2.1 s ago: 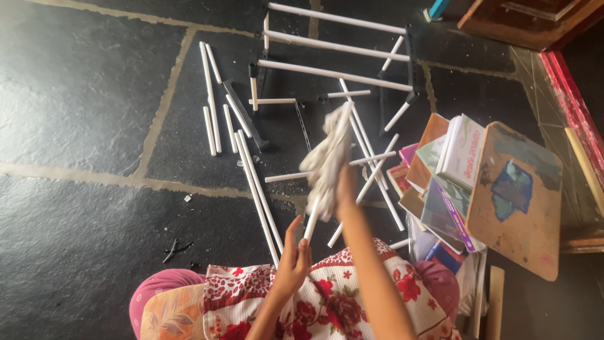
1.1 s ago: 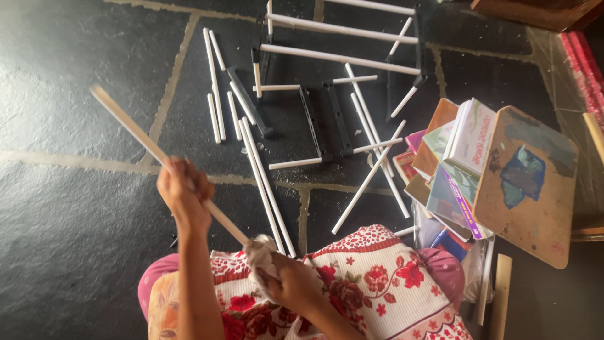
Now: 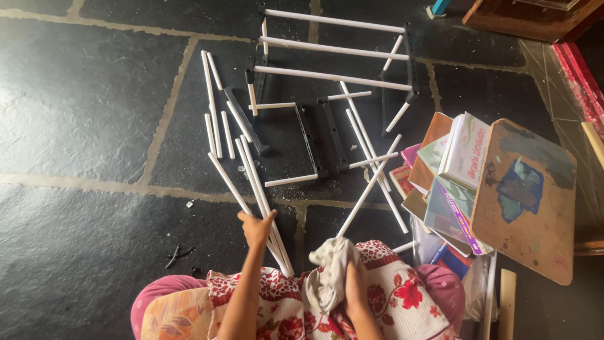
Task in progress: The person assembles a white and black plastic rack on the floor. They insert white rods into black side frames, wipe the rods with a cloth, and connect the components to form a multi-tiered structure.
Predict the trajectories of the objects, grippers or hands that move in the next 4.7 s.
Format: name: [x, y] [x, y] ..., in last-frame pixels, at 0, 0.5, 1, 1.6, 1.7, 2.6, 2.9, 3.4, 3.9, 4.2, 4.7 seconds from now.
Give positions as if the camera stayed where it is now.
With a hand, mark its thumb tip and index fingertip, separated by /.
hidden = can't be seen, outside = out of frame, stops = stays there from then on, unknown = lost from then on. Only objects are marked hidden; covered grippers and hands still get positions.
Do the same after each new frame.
off-white wiping cloth: [329, 272] [353, 234] stops
long white rod: [247, 212] [253, 210] [249, 201] [177, 232] [187, 229] [213, 225] [236, 219] [245, 215] [243, 212] [245, 213] [239, 218]
pair of long white rods: [263, 203] [263, 204] [253, 197] [165, 213] [177, 213] [203, 207] [227, 202] [237, 200] [234, 198] [238, 194] [232, 195]
black side frame with two short rods: [310, 140] [310, 140] [310, 140] [310, 140] [310, 140] [324, 157] [301, 167] [261, 186] [259, 191] [263, 190] [257, 193]
left hand: [273, 212]/[247, 213] [272, 221]/[259, 224] [266, 212]/[258, 218] [199, 233]/[212, 233] [203, 233]/[218, 234] [232, 215]/[235, 223] [257, 211]/[253, 211] [267, 218]/[264, 208] [269, 218]/[261, 202] [272, 218]/[264, 207] [268, 218]/[261, 220]
right hand: [352, 253]/[344, 247] [364, 215]/[386, 217] [360, 216]/[385, 214] [333, 183]/[347, 186] [325, 175]/[342, 180] [327, 190]/[332, 184] [309, 220]/[318, 203] [281, 256]/[282, 235] [274, 258]/[282, 231] [275, 256]/[283, 231] [291, 229]/[297, 211]

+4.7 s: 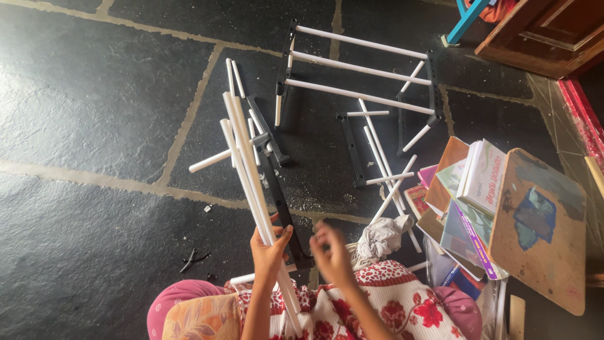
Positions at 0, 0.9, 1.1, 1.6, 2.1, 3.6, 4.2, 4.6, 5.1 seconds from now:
off-white wiping cloth: [379, 241] [379, 241] [379, 241] [379, 241] [379, 241] [379, 241] [371, 248] [400, 221] [424, 237]
long white rod: [261, 225] [245, 201] [245, 207] [246, 221] [241, 230] [253, 239] [252, 225] stops
pair of long white rods: [261, 202] [248, 188] [247, 191] [243, 201] [237, 206] [252, 227] [258, 216] stops
black side frame with two short rods: [280, 201] [271, 204] [269, 202] [266, 204] [263, 203] [265, 213] stops
partly assembled white and black rack: [360, 74] [360, 81] [363, 95] [350, 125] stops
short white rod: hidden hidden hidden hidden hidden hidden hidden [220, 144] [208, 149]
left hand: [290, 227]/[282, 228] [281, 227]/[276, 230] [279, 227]/[273, 227] [270, 224]/[261, 212] [270, 222]/[257, 210] [271, 236]/[243, 237] [238, 175]/[226, 170] [231, 162]/[217, 164] [216, 164]/[219, 174]
right hand: [311, 239]/[317, 222] [340, 108]/[335, 102] [346, 126]/[343, 120] [348, 170]/[343, 162] [287, 259]/[287, 243] [309, 245]/[310, 239] [375, 250]/[387, 245] [433, 243]/[429, 238] [456, 251]/[448, 236]

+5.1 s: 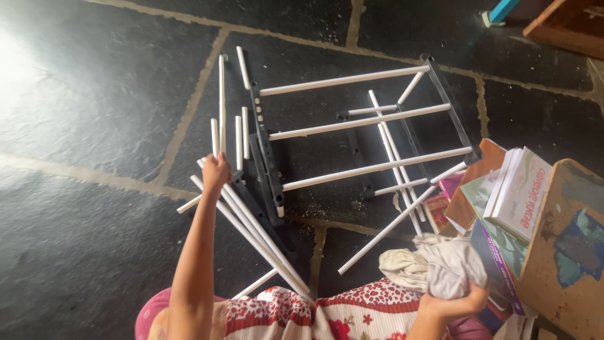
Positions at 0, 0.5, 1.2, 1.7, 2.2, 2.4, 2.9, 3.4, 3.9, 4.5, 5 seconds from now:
off-white wiping cloth: [436, 266] [429, 282] [407, 251] [402, 256] [338, 295] [350, 306] [355, 289] [372, 209] [342, 250] [344, 289] [342, 317]
short white rod: [214, 138] [215, 163] [242, 136] [251, 156] [330, 203] [345, 209] [350, 213] [347, 235] [341, 228] [351, 218] [331, 217]
short white rod: [239, 143] [239, 143] [237, 128] [229, 166] [297, 221] [310, 225] [316, 228] [306, 232] [308, 229] [282, 215] [319, 175]
left hand: [223, 153]/[227, 163] [225, 170]/[226, 175] [243, 155]/[237, 154] [236, 187]/[247, 185] [305, 249]/[317, 244] [319, 254]/[328, 244] [325, 260]/[330, 248] [318, 259]/[326, 261] [320, 256]/[324, 259] [290, 247]/[297, 243] [335, 210]/[332, 212]
right hand: [478, 277]/[470, 256] [466, 276]/[462, 254] [438, 251]/[432, 240] [445, 253]/[434, 230] [365, 247]/[352, 230] [347, 252]/[354, 225] [341, 233]/[349, 218] [400, 175]/[383, 173] [355, 208]/[350, 199] [334, 241]/[330, 235] [326, 247]/[324, 234]

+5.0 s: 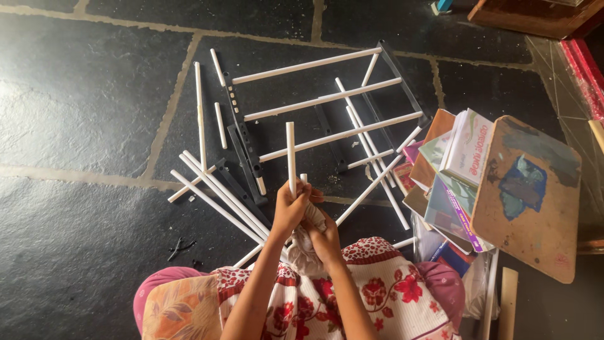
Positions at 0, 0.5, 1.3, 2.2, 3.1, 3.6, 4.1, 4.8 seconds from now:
off-white wiping cloth: [307, 246] [311, 247] [339, 190] [321, 194] [287, 228] [324, 234] [315, 243] [315, 243]
short white rod: [305, 194] [312, 197] [353, 174] [338, 178] [275, 201] [244, 203] [311, 169] [271, 144]
short white rod: [291, 158] [291, 136] hidden hidden [271, 235] [227, 231] [243, 216] [252, 229]
left hand: [308, 186]/[306, 189] [304, 164]/[305, 163] [335, 218]/[328, 204] [295, 194]/[300, 198] [250, 166]/[265, 178] [195, 174]/[214, 174] [258, 180]/[257, 167] [274, 182]/[270, 174]
right hand: [303, 219]/[301, 209] [311, 233]/[307, 231] [341, 183]/[351, 172] [324, 191]/[318, 184] [282, 233]/[279, 223] [311, 240]/[320, 219] [298, 176]/[299, 169] [271, 162]/[274, 158]

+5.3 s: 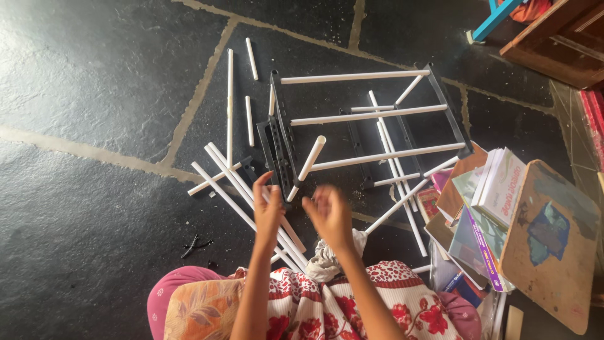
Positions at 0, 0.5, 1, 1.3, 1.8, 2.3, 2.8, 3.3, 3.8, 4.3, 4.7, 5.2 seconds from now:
black side frame with two short rods: [356, 147] [356, 147] [356, 147] [356, 147] [356, 147] [356, 147] [356, 147] [356, 147] [356, 147] [343, 160] [319, 192] [314, 214]
partly assembled white and black rack: [368, 118] [368, 118] [366, 120] [366, 120] [366, 120] [364, 123] [357, 104] [331, 93] stops
short white rod: [311, 158] [311, 158] [311, 158] [311, 158] [311, 158] [311, 158] [284, 127] [228, 79] [225, 73] stops
short white rod: [286, 225] [398, 170] [319, 65] [304, 55] [283, 45] [274, 44] [268, 26] [260, 11] [267, 13] stops
left hand: [280, 185]/[276, 171] [291, 197]/[279, 173] [305, 193]/[302, 180] [304, 190]/[303, 181] [304, 191]/[304, 180] [288, 192]/[282, 173] [242, 195]/[239, 191] [242, 196]/[239, 194] [244, 200]/[241, 199] [249, 198]/[245, 195] [257, 202]/[253, 199] [291, 211]/[289, 211]
right hand: [302, 205]/[311, 194] [384, 191]/[374, 188] [300, 73]/[298, 75] [286, 68]/[287, 72] [277, 74]/[281, 74] [369, 158]/[372, 143] [359, 144]/[360, 136] [315, 128]/[318, 123] [337, 180]/[350, 168] [346, 197]/[358, 175] [345, 227]/[347, 214] [341, 246]/[345, 237]

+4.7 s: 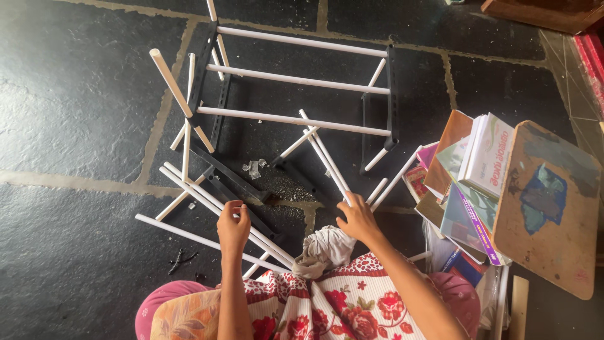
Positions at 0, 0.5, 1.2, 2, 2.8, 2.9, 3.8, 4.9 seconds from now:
off-white wiping cloth: [325, 250] [325, 250] [325, 250] [325, 250] [325, 250] [325, 250] [325, 250] [362, 247]
black side frame with two short rods: [307, 186] [299, 219] [281, 240] [283, 228] [270, 284] [250, 284] [231, 235] [232, 242]
left hand: [243, 206]/[240, 203] [279, 210]/[279, 209] [266, 214]/[270, 210] [271, 218]/[272, 205] [283, 265]/[296, 253] [262, 259]/[274, 242] [221, 224]/[205, 219] [181, 188]/[183, 183]
right hand: [338, 218]/[340, 205] [332, 240]/[335, 230] [338, 251]/[356, 227] [344, 244]/[336, 237] [338, 237]/[331, 239] [339, 236]/[333, 239] [296, 243]/[297, 239] [385, 220]/[380, 213]

